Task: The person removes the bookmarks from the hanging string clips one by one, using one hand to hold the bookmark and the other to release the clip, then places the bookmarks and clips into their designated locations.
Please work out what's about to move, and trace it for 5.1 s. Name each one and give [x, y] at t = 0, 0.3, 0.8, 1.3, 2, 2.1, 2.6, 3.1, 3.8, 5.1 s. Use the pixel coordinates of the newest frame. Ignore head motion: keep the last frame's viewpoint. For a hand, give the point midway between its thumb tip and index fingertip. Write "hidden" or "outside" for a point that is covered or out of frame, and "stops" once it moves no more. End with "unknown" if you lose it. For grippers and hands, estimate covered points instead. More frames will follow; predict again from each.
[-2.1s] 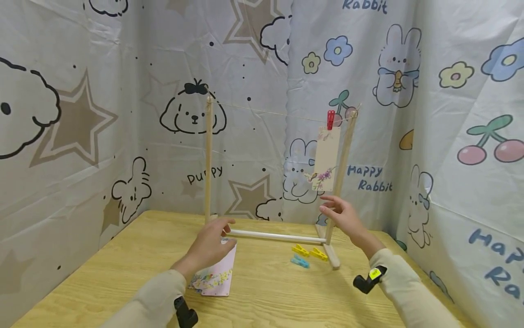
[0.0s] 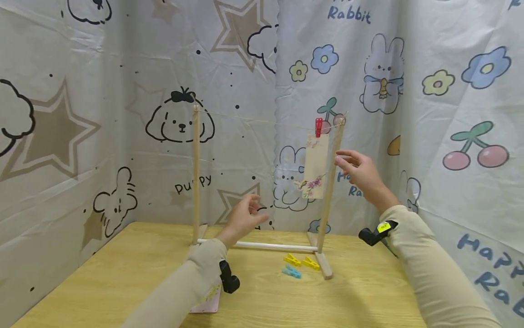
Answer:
left hand: [265, 205] [272, 204] [287, 194] [297, 188] [301, 189] [300, 189] [298, 188] [297, 188] [296, 187] [294, 184]
right hand: [334, 156] [334, 154] [331, 147] [333, 136] [323, 126] [323, 125] [319, 120] [315, 123] [317, 123] [331, 117]

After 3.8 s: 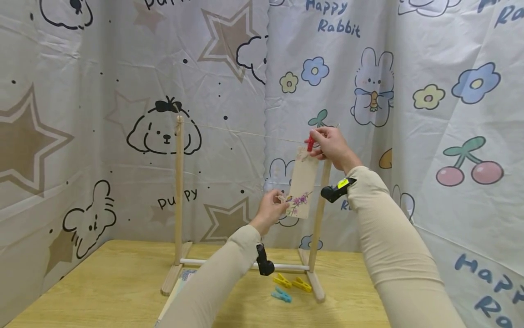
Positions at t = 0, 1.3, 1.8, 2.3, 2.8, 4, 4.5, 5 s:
cream floral bookmark: [303, 184] [299, 178] [298, 177] [298, 179] [296, 182] [284, 186] [278, 190] [267, 195]
red clothespin: [311, 142] [314, 134] [317, 132] [314, 135] [314, 139] [310, 159] [303, 174] [305, 184]
left hand: [287, 201] [285, 198] [283, 197] [283, 199] [280, 202] [268, 208] [262, 212] [252, 217]
right hand: [308, 134] [323, 128] [325, 127] [321, 129] [320, 131] [310, 149] [302, 163] [302, 173]

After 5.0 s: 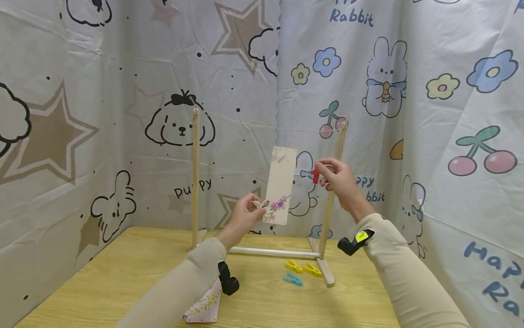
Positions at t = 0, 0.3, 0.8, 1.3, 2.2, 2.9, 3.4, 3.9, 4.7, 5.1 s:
cream floral bookmark: [280, 185] [271, 189] [263, 196] [256, 207] [244, 226] [225, 243] [220, 262] [215, 273] [210, 290] [209, 291]
red clothespin: [316, 175] [315, 183] [313, 194] [313, 211] [316, 237] [321, 266] [320, 282] [320, 285] stops
left hand: [265, 206] [256, 210] [248, 216] [240, 227] [228, 245] [211, 261] [207, 278] [201, 288] [197, 298] [196, 298]
right hand: [313, 164] [311, 172] [310, 183] [308, 199] [311, 225] [311, 249] [308, 267] [308, 269] stops

